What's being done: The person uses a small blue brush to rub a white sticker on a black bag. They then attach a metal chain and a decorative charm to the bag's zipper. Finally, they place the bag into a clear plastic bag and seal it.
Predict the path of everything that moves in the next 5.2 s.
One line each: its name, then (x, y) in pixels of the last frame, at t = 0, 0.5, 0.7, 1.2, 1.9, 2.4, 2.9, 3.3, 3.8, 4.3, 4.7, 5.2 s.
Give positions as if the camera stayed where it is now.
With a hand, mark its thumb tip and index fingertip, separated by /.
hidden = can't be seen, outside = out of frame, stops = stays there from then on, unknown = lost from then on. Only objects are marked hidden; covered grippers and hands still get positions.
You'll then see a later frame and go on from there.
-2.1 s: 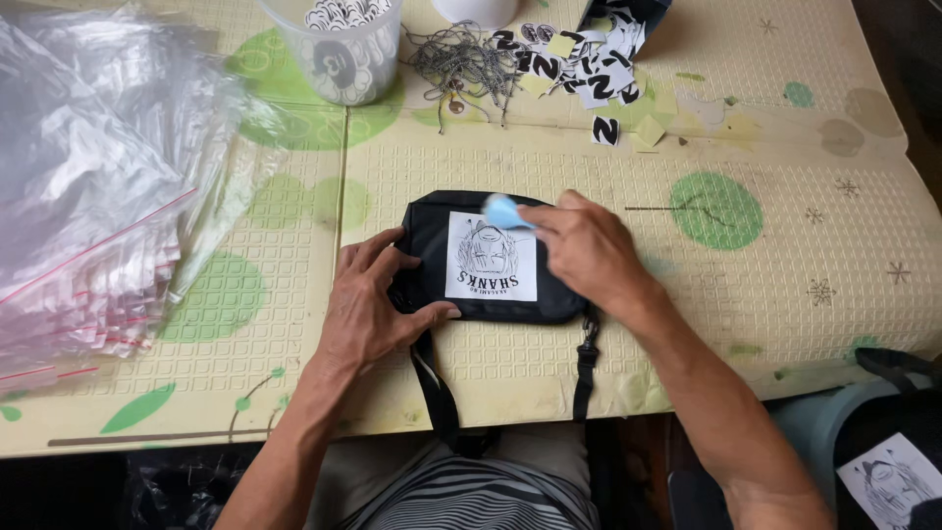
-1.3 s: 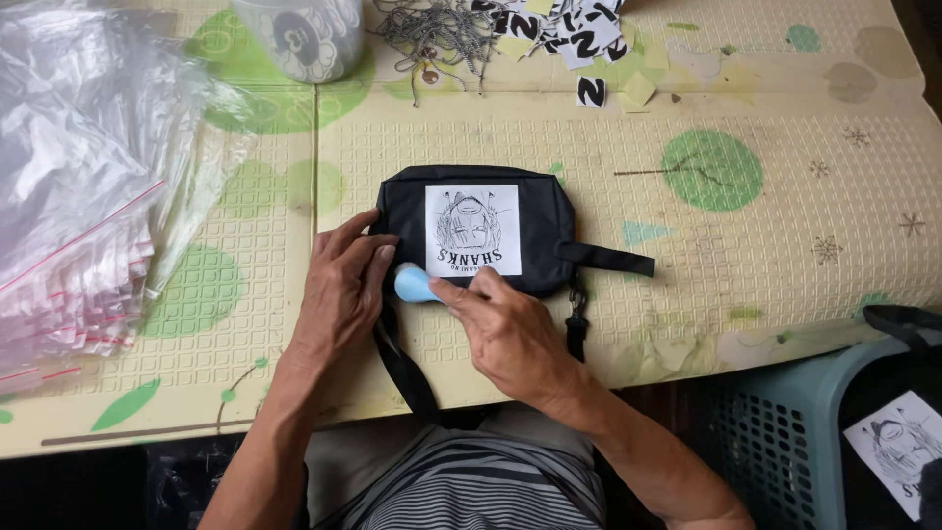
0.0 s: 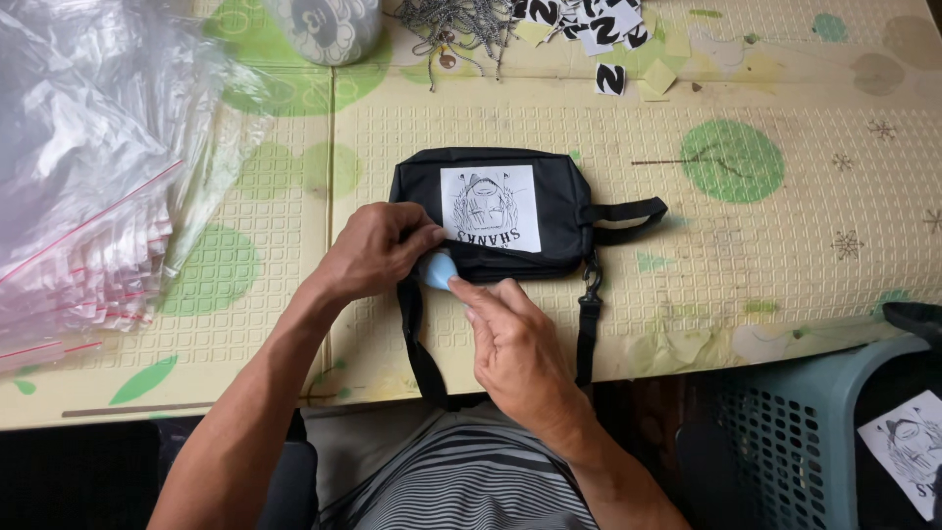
small blue brush: (446, 275) (479, 285) (458, 284) (583, 259) (647, 271) (653, 271) (653, 252) (608, 250) (624, 292) (540, 267) (463, 255) (447, 184)
left hand: (436, 234)/(431, 247) (427, 229)/(426, 243) (434, 230)/(433, 245) (452, 245)/(435, 252) (453, 243)/(438, 253) (616, 260)/(623, 233) (585, 233)/(615, 218) (564, 222)/(604, 212) (597, 248)/(608, 204) (416, 292)/(402, 234) (368, 235)/(394, 227) (371, 234)/(392, 221)
right hand: (473, 307)/(446, 280) (503, 305)/(480, 274) (477, 304)/(456, 275) (594, 293)/(585, 261) (655, 305)/(647, 272) (657, 304)/(664, 272) (659, 287)/(668, 246) (624, 296)/(611, 254) (646, 323)/(629, 278) (565, 297)/(546, 263) (514, 275)/(461, 254) (494, 187)/(455, 197)

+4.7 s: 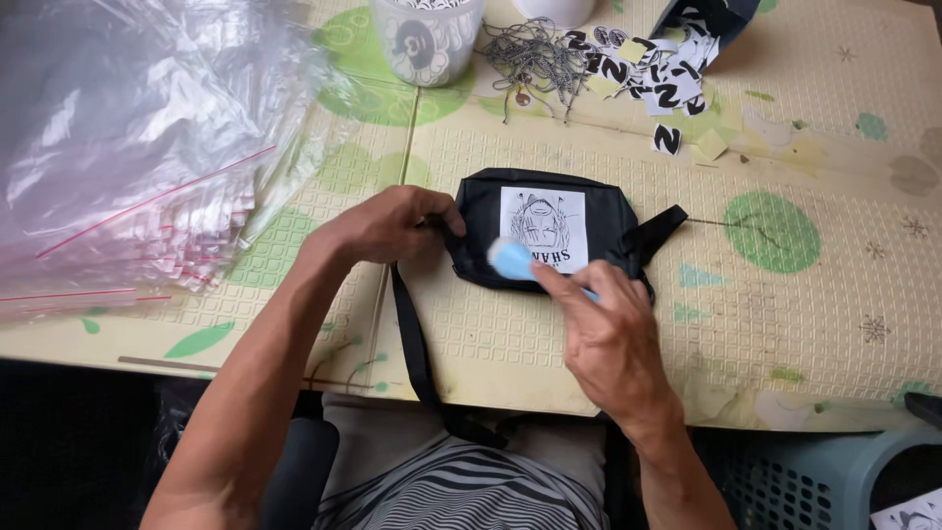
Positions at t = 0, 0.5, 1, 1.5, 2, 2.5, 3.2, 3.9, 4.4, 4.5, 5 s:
small blue brush: (530, 269) (521, 203) (467, 226) (457, 223) (473, 201) (498, 225) (484, 232) (473, 253) (468, 275) (467, 271) (451, 281)
left hand: (437, 238)/(461, 235) (436, 238)/(457, 230) (431, 237)/(452, 229) (437, 241)/(439, 189) (426, 240)/(429, 201) (422, 242)/(434, 257) (450, 287)/(434, 273) (461, 297)/(422, 275) (464, 291)/(417, 275) (462, 289)/(415, 272) (459, 295)/(433, 305)
right hand: (574, 296)/(529, 268) (566, 213)/(525, 216) (509, 234)/(473, 232) (501, 240)/(460, 224) (507, 228)/(479, 206) (519, 243)/(501, 211) (517, 254)/(484, 235) (512, 281)/(473, 256) (506, 293)/(470, 267) (504, 286)/(473, 262) (488, 302)/(448, 280)

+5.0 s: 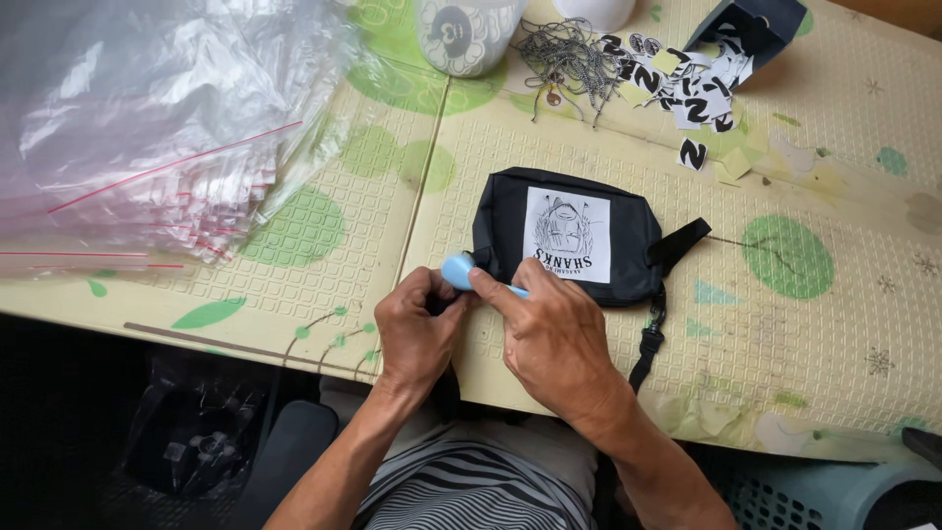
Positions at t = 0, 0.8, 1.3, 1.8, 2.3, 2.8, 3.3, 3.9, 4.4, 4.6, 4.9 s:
small blue brush: (473, 278) (490, 260) (508, 264) (482, 281) (488, 274) (516, 285) (555, 306) (723, 341) (701, 342) (660, 331) (620, 349)
left hand: (474, 292)/(449, 300) (478, 292)/(448, 304) (475, 290)/(444, 292) (456, 293)/(444, 275) (455, 295)/(456, 277) (445, 250)/(450, 274) (414, 233)/(417, 245) (670, 356)/(650, 323) (604, 341)/(613, 322) (581, 326)/(596, 311) (578, 320)/(575, 305)
right hand: (508, 303)/(469, 276) (528, 281)/(489, 260) (536, 288)/(508, 258) (515, 308)/(484, 284) (513, 302)/(490, 276) (539, 318)/(523, 281) (574, 337)/(569, 297) (729, 374)/(734, 351) (712, 371)/(710, 343) (675, 360)/(670, 329) (636, 376)/(632, 341)

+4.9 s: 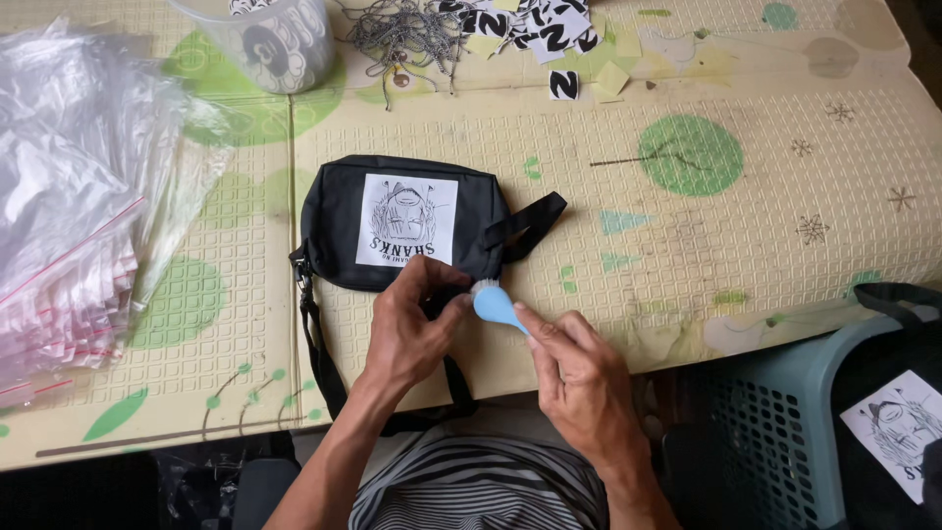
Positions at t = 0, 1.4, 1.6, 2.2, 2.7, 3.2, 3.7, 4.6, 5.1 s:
small blue brush: (509, 315) (578, 307) (584, 307) (608, 287) (532, 298) (512, 293) (500, 280) (491, 348) (514, 324)
black bag with white label and strap: (406, 224) (404, 229) (408, 230) (412, 232) (402, 250) (360, 222) (377, 227) (389, 221) (390, 222)
left hand: (465, 299)/(460, 284) (503, 297)/(500, 307) (531, 280)/(525, 272) (540, 274)/(528, 284) (483, 358)/(484, 351) (451, 305)/(455, 307) (451, 323)/(474, 311) (471, 289)/(473, 281) (475, 290)/(471, 285)
right hand: (535, 336)/(517, 304) (592, 336)/(590, 304) (600, 340)/(596, 305) (619, 325)/(622, 290) (557, 330)/(545, 290) (534, 325)/(524, 285) (487, 307)/(515, 322) (514, 306)/(526, 326) (523, 312)/(526, 311)

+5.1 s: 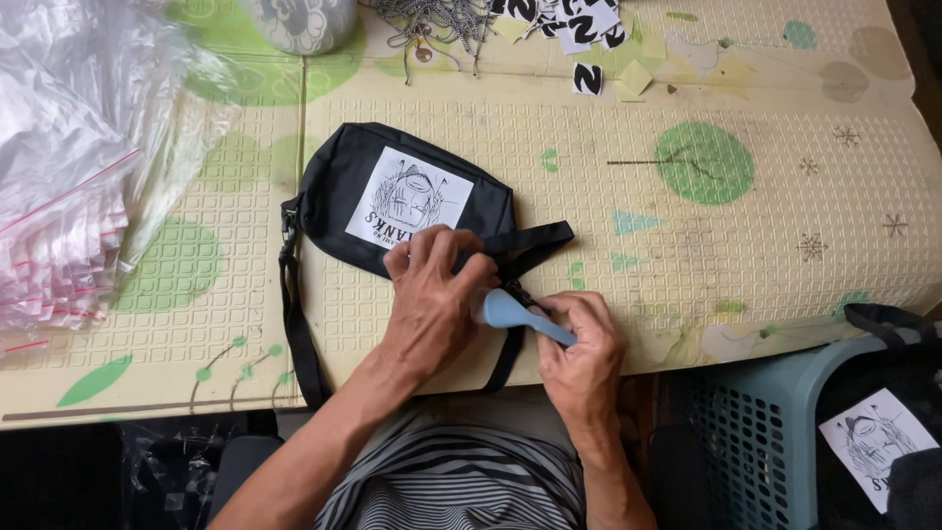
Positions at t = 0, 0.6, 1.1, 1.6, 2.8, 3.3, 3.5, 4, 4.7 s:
small blue brush: (527, 318) (517, 302) (540, 291) (516, 301) (534, 288) (499, 320) (493, 311) (492, 325) (563, 276)
black bag with white label and strap: (409, 203) (414, 210) (405, 201) (408, 201) (395, 193) (397, 191) (392, 190) (394, 190) (408, 188)
left hand: (491, 280)/(488, 275) (509, 316)/(478, 310) (477, 319)/(453, 293) (476, 324)/(452, 299) (441, 317)/(460, 286) (450, 316)/(462, 283) (454, 339)/(458, 279) (461, 336)/(457, 280) (521, 341)/(515, 254)
right hand: (537, 306)/(541, 305) (508, 324)/(516, 331) (560, 313)/(552, 276) (536, 316)/(523, 287) (551, 315)/(549, 278) (520, 335)/(507, 306) (516, 329)/(504, 299) (511, 342)/(494, 315) (578, 295)/(578, 263)

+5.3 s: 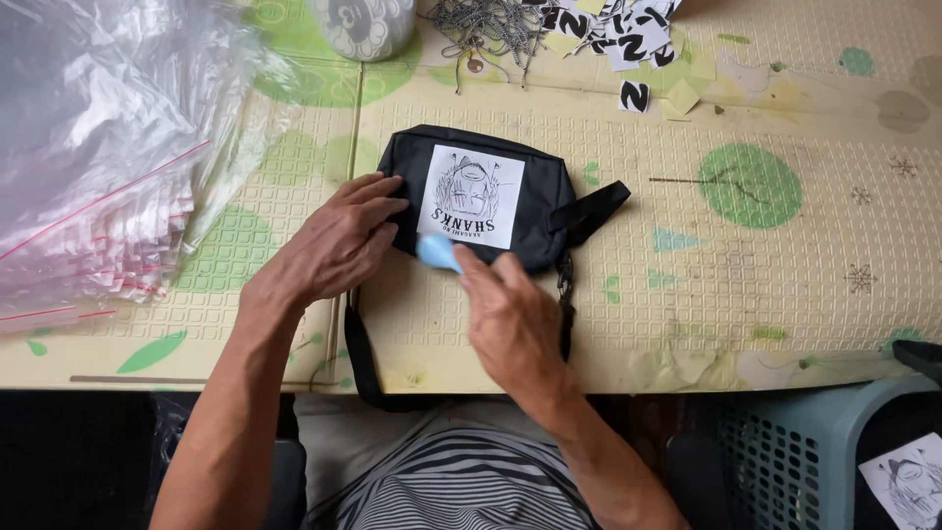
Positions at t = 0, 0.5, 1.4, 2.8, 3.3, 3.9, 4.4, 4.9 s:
small blue brush: (449, 258) (567, 289) (467, 267) (677, 239) stops
black bag with white label and strap: (474, 197) (478, 198) (500, 194) stops
left hand: (395, 227)/(404, 209) (424, 247)/(409, 250) (450, 219)/(443, 233) (407, 266)/(419, 225) (387, 255)/(419, 225) (414, 267)/(424, 231) (503, 245)/(501, 244) (522, 242)/(521, 233)
right hand: (468, 280)/(456, 253) (581, 319)/(584, 280) (481, 293)/(468, 255) (437, 273)/(440, 278) (420, 259)/(431, 267) (498, 281)/(508, 293) (603, 298)/(603, 293) (555, 263)/(548, 255)

